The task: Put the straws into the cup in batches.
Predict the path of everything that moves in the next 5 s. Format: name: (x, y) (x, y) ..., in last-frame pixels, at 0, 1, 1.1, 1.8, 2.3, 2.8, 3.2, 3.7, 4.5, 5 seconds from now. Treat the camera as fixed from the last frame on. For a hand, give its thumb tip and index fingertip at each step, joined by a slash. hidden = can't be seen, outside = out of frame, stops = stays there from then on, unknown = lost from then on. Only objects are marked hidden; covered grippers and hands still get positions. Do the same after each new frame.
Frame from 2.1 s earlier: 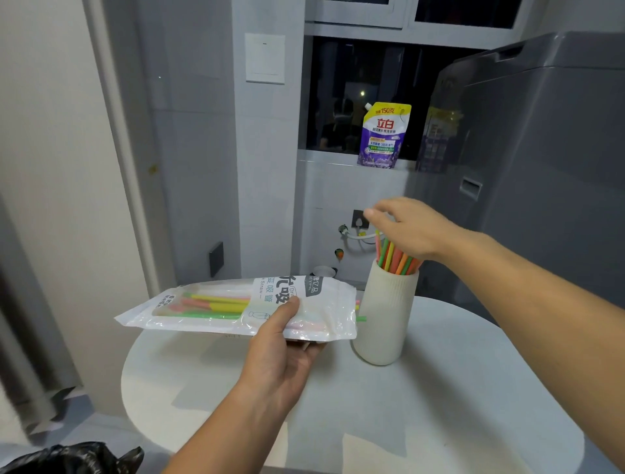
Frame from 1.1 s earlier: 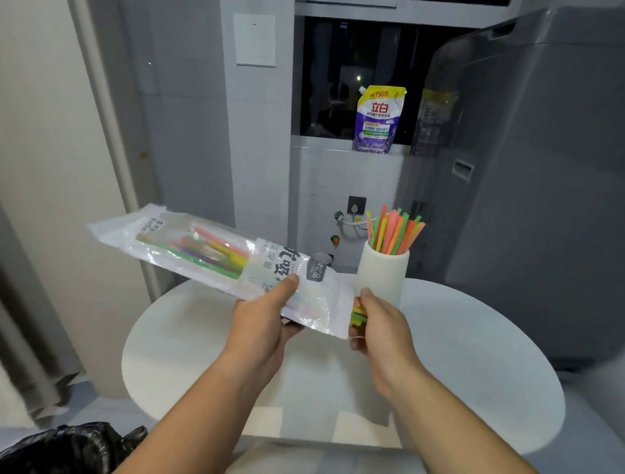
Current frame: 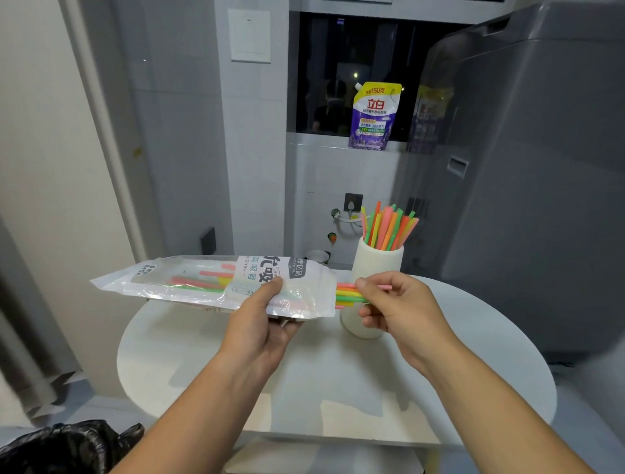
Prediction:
plastic straw bag: (223, 284) (218, 283) (219, 283) (217, 287) (209, 289) (215, 287) stops
bunch of thin pink, orange, yellow and green straws: (298, 287) (327, 284) (331, 282) (397, 247) (452, 209) (487, 168) (470, 169) (454, 167) (425, 175) (394, 218)
left hand: (289, 282)/(284, 271) (284, 276)/(283, 266) (285, 276)/(282, 266) (275, 274)/(275, 268) (270, 276)/(271, 270) (277, 277)/(277, 270) stops
right hand: (359, 281)/(358, 285) (351, 271)/(346, 276) (354, 270)/(349, 271) (409, 230)/(398, 236) (473, 186)/(463, 194) (496, 139)/(490, 147) (470, 148)/(469, 159) (450, 142)/(451, 160) (421, 153)/(424, 163) (383, 202)/(396, 205)

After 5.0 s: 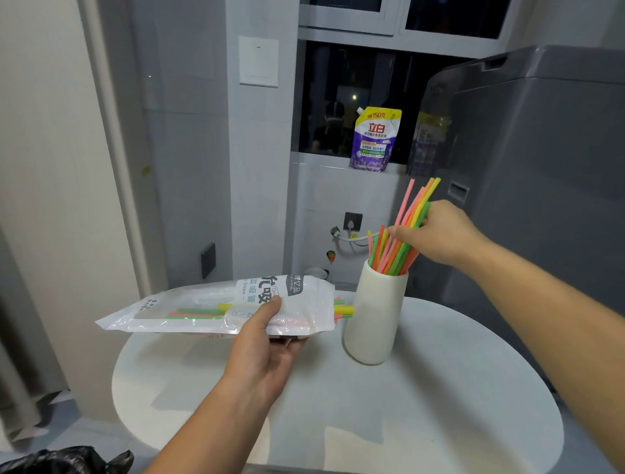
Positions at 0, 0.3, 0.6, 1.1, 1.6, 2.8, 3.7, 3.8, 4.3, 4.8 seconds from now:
plastic straw bag: (223, 308) (225, 308) (226, 307) (227, 305) (235, 286) (236, 310) (247, 313) (247, 314) (242, 312) (219, 311)
bunch of green and pink straws with a thick yellow straw: hidden hidden hidden hidden (293, 305) (323, 312) (348, 309) (348, 307) (355, 304) (408, 276)
left hand: (287, 299)/(286, 290) (288, 299)/(287, 290) (289, 300)/(288, 290) (289, 299)/(288, 289) (303, 301)/(302, 291) (298, 311)/(296, 301) (306, 313)/(308, 306) (306, 314)/(307, 307) (300, 311)/(302, 303) (278, 298)/(278, 290)
right hand: (389, 228)/(401, 230) (381, 212)/(422, 159) (375, 228)/(382, 233) (377, 221)/(387, 195) (363, 310)/(346, 326) (367, 314)/(362, 313) (368, 297)/(357, 297) (371, 295)/(355, 302) (385, 291)/(367, 295) (432, 256)/(415, 267)

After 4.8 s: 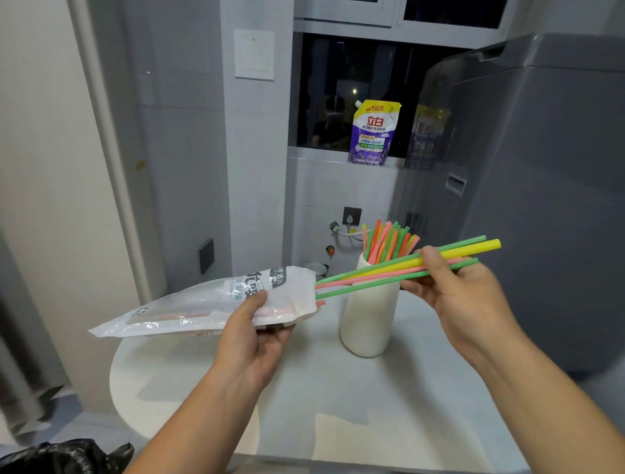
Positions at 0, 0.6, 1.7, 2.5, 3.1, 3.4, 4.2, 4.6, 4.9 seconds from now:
bunch of green and pink straws with a thick yellow straw: (402, 267) (465, 217) (462, 186) (452, 190) (466, 192) (466, 194) (454, 204) (459, 204) (449, 196)
left hand: (273, 291)/(274, 283) (280, 293)/(280, 285) (282, 294)/(286, 285) stops
right hand: (426, 247)/(409, 259) (496, 185)/(485, 198) (475, 153)/(473, 163) (460, 160)/(458, 170) (480, 160)/(480, 171) (477, 167)/(478, 175) (459, 180)/(462, 185) (465, 182)/(465, 187) (453, 173)/(455, 179)

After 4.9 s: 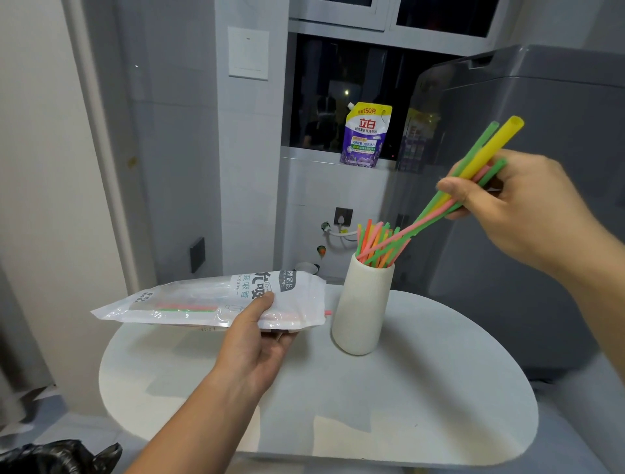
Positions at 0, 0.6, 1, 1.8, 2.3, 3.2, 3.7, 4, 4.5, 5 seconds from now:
plastic straw bag: (218, 301) (217, 301) (218, 301) (220, 302) (221, 301) (223, 301) (225, 300) (223, 298) (229, 273) (235, 266)
bunch of green and pink straws with a thick yellow straw: (438, 200) (460, 197) (437, 188) (430, 195) (411, 206) (393, 230) hidden hidden hidden hidden
left hand: (279, 296)/(279, 286) (279, 296)/(280, 288) (279, 296)/(279, 288) (280, 297)/(281, 288) (282, 297)/(282, 287) (283, 298)/(283, 288) (284, 297)/(284, 288) (283, 296)/(283, 287) (299, 292)/(296, 277) (297, 295)/(294, 284)
right hand: (443, 178)/(444, 183) (464, 175)/(463, 182) (432, 163)/(433, 173) (427, 168)/(429, 181) (404, 181)/(410, 195) (374, 200)/(403, 146) (353, 209)/(365, 182) (351, 224)/(358, 209) (368, 290)/(333, 293) (350, 318)/(326, 323)

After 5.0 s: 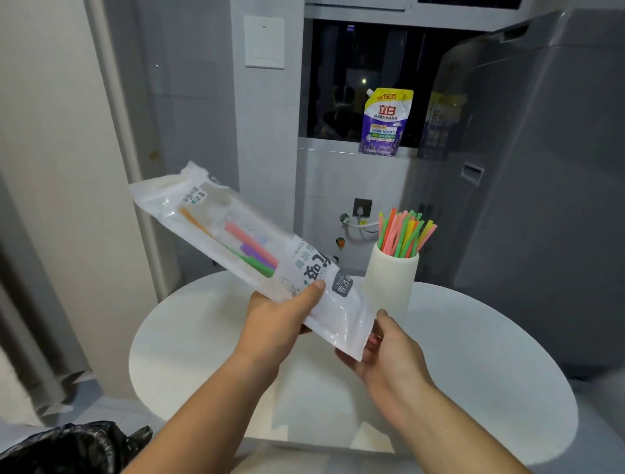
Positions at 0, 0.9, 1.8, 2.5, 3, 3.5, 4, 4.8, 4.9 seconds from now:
plastic straw bag: (256, 256) (246, 289) (256, 295) (242, 292) (245, 294) (245, 293) (247, 293) stops
bunch of pink and green straws: (298, 291) (324, 295) (349, 290) (428, 248) (502, 177) (471, 177) (413, 202) (394, 239) hidden
bunch of purple, green and orange straws: hidden (289, 302) (305, 308) (294, 297) (299, 299) stops
left hand: (319, 285)/(315, 274) (308, 286)/(303, 282) (317, 294)/(312, 289) (302, 283)/(299, 281) (305, 285)/(303, 284) (306, 285)/(302, 282) (306, 285)/(302, 281) stops
right hand: (374, 309)/(348, 314) (376, 292)/(372, 294) (394, 284)/(384, 284) (448, 233)/(433, 243) (526, 141)/(518, 154) (476, 142)/(473, 155) (403, 182)/(414, 192) (403, 197)/(415, 174) (436, 188)/(429, 194)

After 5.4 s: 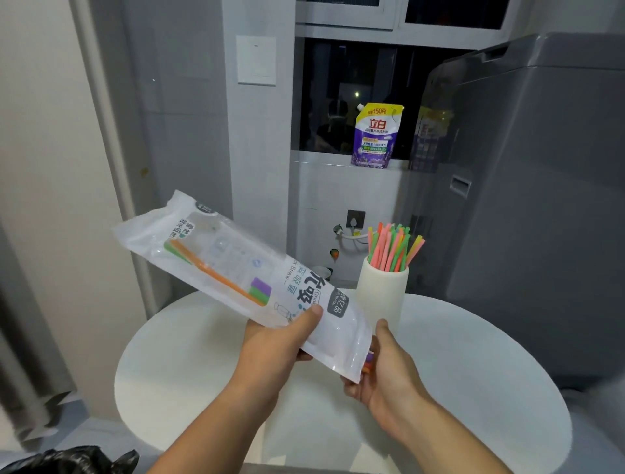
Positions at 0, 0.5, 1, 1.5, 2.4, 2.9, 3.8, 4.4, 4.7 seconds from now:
plastic straw bag: (249, 279) (222, 277) (219, 298) (236, 310) (246, 312) (244, 312) (238, 313) (224, 312) (231, 312)
bunch of purple, green and orange straws: (308, 325) (305, 321) (314, 311) (345, 308) (350, 309) (351, 310) (404, 274) (446, 246) (492, 204)
left hand: (316, 309)/(310, 293) (304, 305)/(299, 285) (291, 302)/(285, 290) (307, 310)/(301, 300) (314, 307)/(309, 298) (313, 308)/(308, 295) (298, 294)/(295, 290) (286, 289)/(283, 288) (295, 291)/(292, 289)
right hand: (374, 318)/(344, 341) (357, 320)/(346, 334) (380, 304)/(374, 312) (395, 287)/(389, 300) (391, 287)/(378, 298) (378, 294)/(366, 296) (431, 247)/(415, 260) (470, 222)/(455, 237) (519, 169)/(509, 186)

